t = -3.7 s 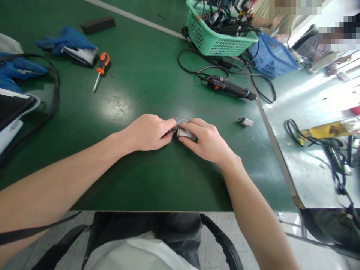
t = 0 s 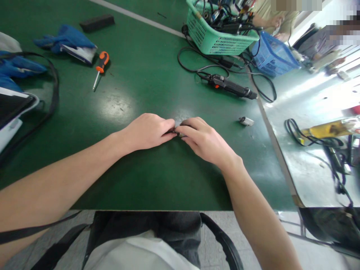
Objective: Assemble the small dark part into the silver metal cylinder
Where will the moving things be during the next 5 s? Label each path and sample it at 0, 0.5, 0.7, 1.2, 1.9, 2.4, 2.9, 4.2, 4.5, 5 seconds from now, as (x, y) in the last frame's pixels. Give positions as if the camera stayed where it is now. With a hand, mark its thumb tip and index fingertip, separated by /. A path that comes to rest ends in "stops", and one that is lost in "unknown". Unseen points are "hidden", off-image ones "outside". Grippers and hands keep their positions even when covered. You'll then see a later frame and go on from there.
long silver metal cylinder: (184, 133) (221, 113) (231, 108) (240, 116) (180, 113) (185, 110) stops
short dark and silver metal part: (246, 121) hidden hidden hidden hidden (191, 122) (191, 127) (184, 136) stops

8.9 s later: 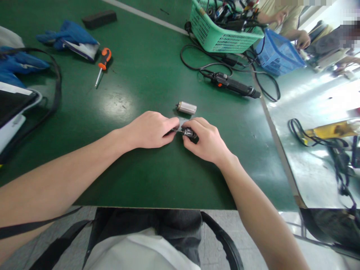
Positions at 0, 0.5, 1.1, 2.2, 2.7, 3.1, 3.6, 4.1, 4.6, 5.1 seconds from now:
long silver metal cylinder: (187, 107) (187, 107) (187, 107) (187, 107) (187, 107) (186, 113) (192, 130) (190, 132) stops
short dark and silver metal part: (190, 133) (190, 134) (189, 134) (239, 121) (243, 121) stops
left hand: (174, 133)/(172, 130) (175, 132)/(172, 129) (176, 134)/(172, 130) (176, 135)/(172, 132) (176, 134)/(172, 132) (177, 134)/(172, 132) (176, 131)/(177, 122) (175, 133)/(172, 128) (175, 133)/(171, 130) (176, 134)/(170, 132)
right hand: (187, 137)/(182, 131) (187, 136)/(181, 131) (187, 137)/(179, 131) (237, 122)/(230, 117) (221, 114)/(225, 100) (187, 117)/(183, 109) (190, 133)/(185, 123) (184, 137)/(182, 129) stops

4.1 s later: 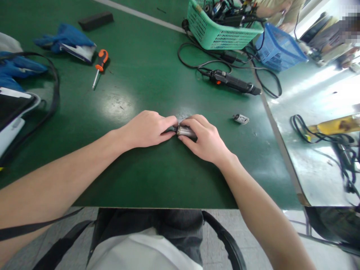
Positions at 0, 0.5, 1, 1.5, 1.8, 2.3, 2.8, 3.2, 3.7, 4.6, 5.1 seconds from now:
long silver metal cylinder: (187, 131) (186, 132) (186, 133) (187, 133) (187, 133) (188, 133) (188, 133) (188, 133) (188, 133) (183, 134) (187, 118)
right hand: (182, 136)/(179, 128) (179, 137)/(176, 129) (180, 137)/(178, 130) (182, 137)/(179, 130) (182, 136)/(179, 130) (182, 136)/(179, 130) (182, 137)/(179, 130) (182, 137)/(179, 130) (182, 137)/(179, 130) (185, 137)/(173, 132) (195, 126)/(184, 123)

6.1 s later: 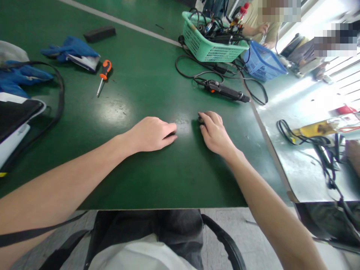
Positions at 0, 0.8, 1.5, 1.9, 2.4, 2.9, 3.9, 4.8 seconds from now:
long silver metal cylinder: (201, 118) (182, 121) stops
short dark and silver metal part: (201, 123) (180, 134) (183, 130) (186, 137) (186, 137) (186, 141) stops
left hand: (174, 136)/(170, 135) (171, 131)/(176, 120) (171, 131)/(177, 122) (171, 131)/(177, 122) (172, 139)/(172, 134) (174, 141)/(168, 140) stops
right hand: (203, 127)/(197, 114) (179, 134)/(178, 116) (184, 135)/(181, 127) (184, 140)/(180, 135) (184, 141)/(181, 136) (184, 145)/(180, 140) (179, 146)/(178, 140) (180, 145)/(179, 140)

